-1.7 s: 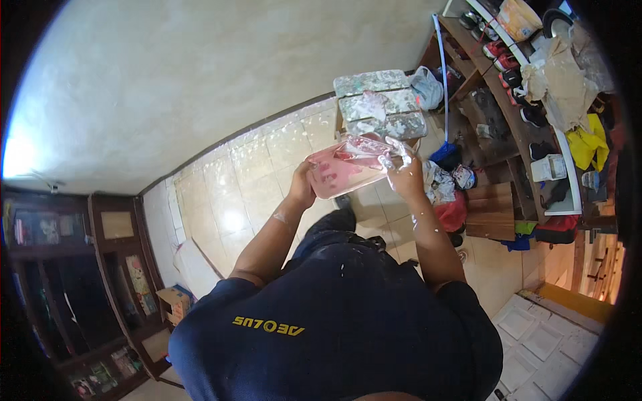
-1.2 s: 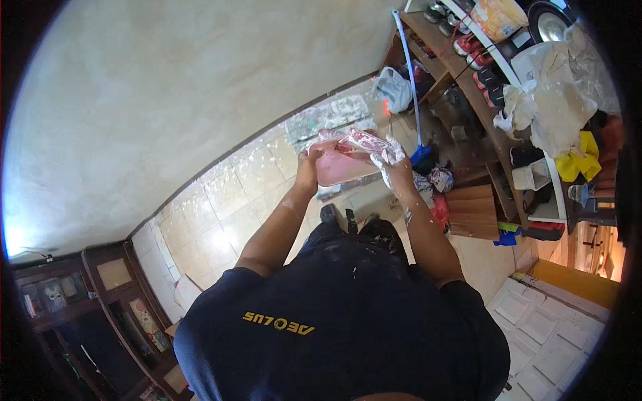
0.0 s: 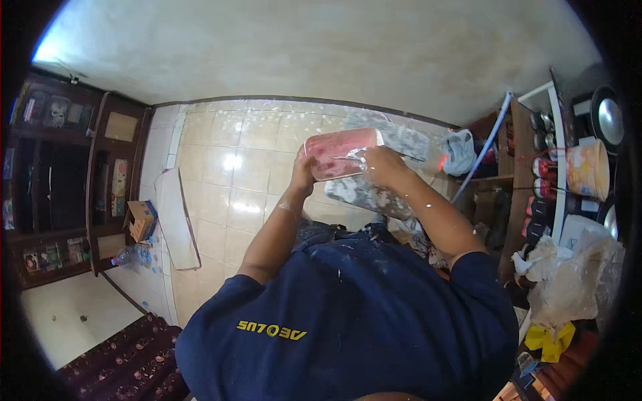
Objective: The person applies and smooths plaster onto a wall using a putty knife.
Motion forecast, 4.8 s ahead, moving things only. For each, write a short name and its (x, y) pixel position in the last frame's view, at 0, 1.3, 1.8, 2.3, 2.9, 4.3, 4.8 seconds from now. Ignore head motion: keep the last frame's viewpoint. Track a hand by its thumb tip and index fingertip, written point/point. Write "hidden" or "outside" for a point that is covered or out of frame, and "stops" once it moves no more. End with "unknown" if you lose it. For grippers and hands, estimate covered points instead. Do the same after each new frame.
pink plastic tray: (341, 153) (183, 103) (175, 91) (160, 97) (162, 96) (149, 115) (174, 117)
red putty knife: (351, 157) (173, 96) (165, 88) (150, 97) (153, 96) (174, 93) (198, 99)
left hand: (315, 154)/(320, 141) (168, 115)/(174, 103) (162, 101)/(167, 91) (149, 106)/(156, 99) (152, 101)/(159, 92) (140, 122)/(145, 118) (164, 124)/(169, 121)
right hand: (363, 165)/(356, 155) (179, 90)/(176, 90) (171, 80)/(171, 82) (154, 91)/(156, 92) (155, 95)/(158, 93) (175, 95)/(176, 95) (197, 102)/(200, 102)

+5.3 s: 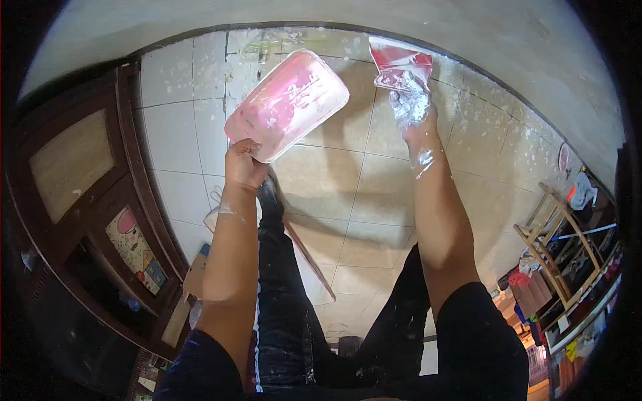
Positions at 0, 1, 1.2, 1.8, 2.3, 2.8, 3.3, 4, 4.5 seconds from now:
pink plastic tray: (287, 106) (305, 108) (311, 108) (314, 112) (315, 113) (309, 114) (312, 115) (307, 116) (300, 119)
red putty knife: (401, 65) (414, 56) (414, 15) (458, 14) (447, 2) (403, 15) (420, 67) (432, 36) (446, 23)
left hand: (256, 141)/(258, 118) (276, 140)/(274, 119) (282, 137)/(282, 114) (287, 144)/(286, 120) (287, 143)/(284, 119) (280, 146)/(278, 120) (285, 145)/(283, 120) (278, 146)/(277, 122) (272, 149)/(270, 124)
right hand: (408, 77)/(411, 75) (439, 64)/(432, 53) (435, 24)/(425, 20) (461, 40)/(461, 20) (494, 33)/(479, 13) (432, 21)/(422, 13) (431, 66)/(422, 58) (437, 50)/(430, 44) (449, 42)/(440, 31)

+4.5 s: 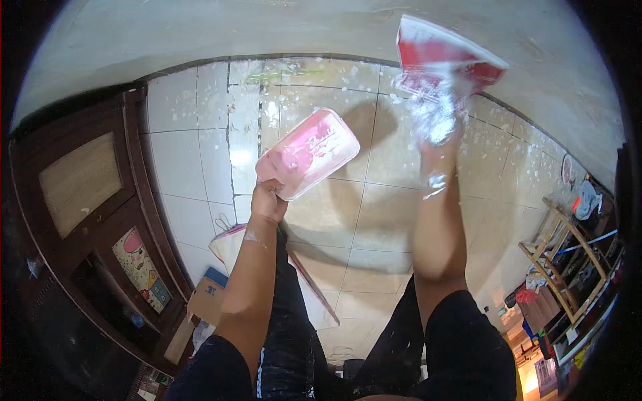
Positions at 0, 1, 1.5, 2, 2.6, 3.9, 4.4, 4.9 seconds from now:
pink plastic tray: (307, 153) (311, 116) (289, 140) (297, 162) (331, 184) (291, 175) (308, 167) (310, 166)
red putty knife: (445, 58) (376, 191) (341, 151) (379, 189) (344, 225) (400, 98) (440, 90) (453, 61)
left hand: (280, 182)/(279, 157) (284, 148)/(266, 129) (263, 179)/(242, 143) (267, 194)/(254, 151) (305, 204)/(293, 171) (254, 185)/(251, 169) (273, 178)/(265, 160) (275, 179)/(267, 160)
right hand: (449, 78)/(440, 66) (396, 221)/(387, 195) (365, 189)/(349, 156) (400, 178)/(398, 177) (348, 198)/(348, 191) (426, 95)/(419, 90) (450, 88)/(446, 78) (475, 78)/(465, 70)

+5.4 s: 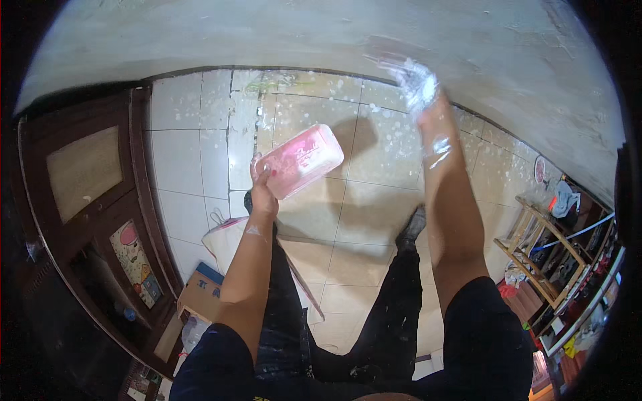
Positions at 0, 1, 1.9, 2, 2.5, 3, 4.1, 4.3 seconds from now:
pink plastic tray: (299, 161) (290, 168) (294, 168) (290, 165) (288, 165) (292, 160) (286, 162) (285, 165)
red putty knife: (396, 66) (391, 63) (408, 91) (412, 66) (386, 93) (395, 78) (394, 55) (371, 81)
left hand: (266, 169)/(262, 156) (261, 180)/(254, 164) (260, 176)/(258, 163) (257, 175)/(257, 163) (258, 174)/(257, 162) (259, 169)/(262, 156) (256, 171)/(254, 156) (255, 176)/(255, 161)
right hand: (407, 74)/(404, 66) (401, 75)/(402, 65) (411, 114)/(410, 101) (410, 85)/(411, 73) (391, 104)/(391, 102) (401, 88)/(403, 86) (398, 74)/(400, 69) (379, 96)/(380, 89)

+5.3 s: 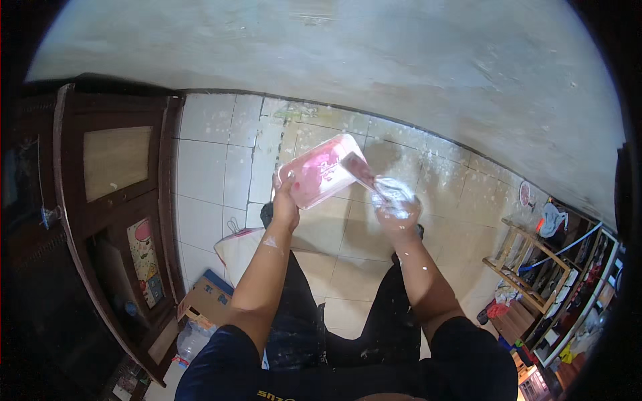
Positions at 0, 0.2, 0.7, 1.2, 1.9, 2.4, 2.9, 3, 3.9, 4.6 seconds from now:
pink plastic tray: (321, 170) (333, 173) (310, 178) (307, 180) (316, 177) (319, 183) (338, 191) (337, 190) (314, 192) (298, 182)
red putty knife: (361, 171) (347, 191) (365, 178) (363, 193) (360, 205) (349, 216) (336, 233) (339, 231) (342, 238) (391, 128)
left hand: (289, 176)/(290, 165) (298, 175)/(300, 167) (287, 183)/(274, 171) (288, 191)/(273, 174) (296, 195)/(285, 171) (304, 198)/(299, 173) (323, 204)/(312, 180) (322, 201)/(309, 180) (292, 189)/(282, 180) (274, 188)/(265, 180)
right hand: (382, 191)/(386, 182) (361, 217)/(356, 206) (380, 200)/(377, 190) (377, 201)/(373, 196) (381, 194)/(376, 193) (360, 205)/(357, 206) (346, 210)/(342, 211) (347, 209)/(344, 210) (362, 246)/(359, 243) (404, 130)/(395, 125)

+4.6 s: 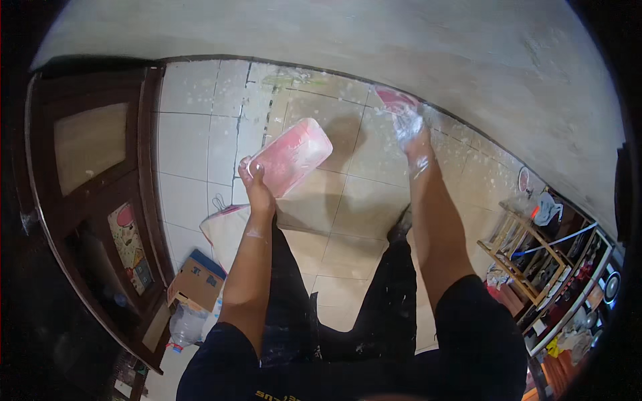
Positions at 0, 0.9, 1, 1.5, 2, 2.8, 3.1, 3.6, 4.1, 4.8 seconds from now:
pink plastic tray: (288, 158) (318, 141) (299, 134) (281, 158) (315, 146) (508, 290) (519, 344) (337, 348) (175, 247) (176, 216)
red putty knife: (397, 101) (351, 185) (358, 202) (400, 55) (345, 187) (576, 305) (551, 367) outside (428, 42) hidden
left hand: (260, 166)/(250, 157) (287, 142)/(278, 136) (272, 148)/(264, 143) (255, 170)/(243, 162) (276, 152)/(268, 144) (478, 331)/(474, 287) (493, 379)/(501, 349) (245, 361)/(248, 320) (132, 277)/(130, 245) (109, 267)/(120, 213)
right hand: (411, 104)/(402, 98) (363, 213)/(354, 196) (373, 219)/(365, 204) (431, 64)/(419, 55) (362, 223)/(352, 206) (563, 323)/(576, 307) (553, 361)/(560, 356) outside (455, 62)/(425, 37) unknown

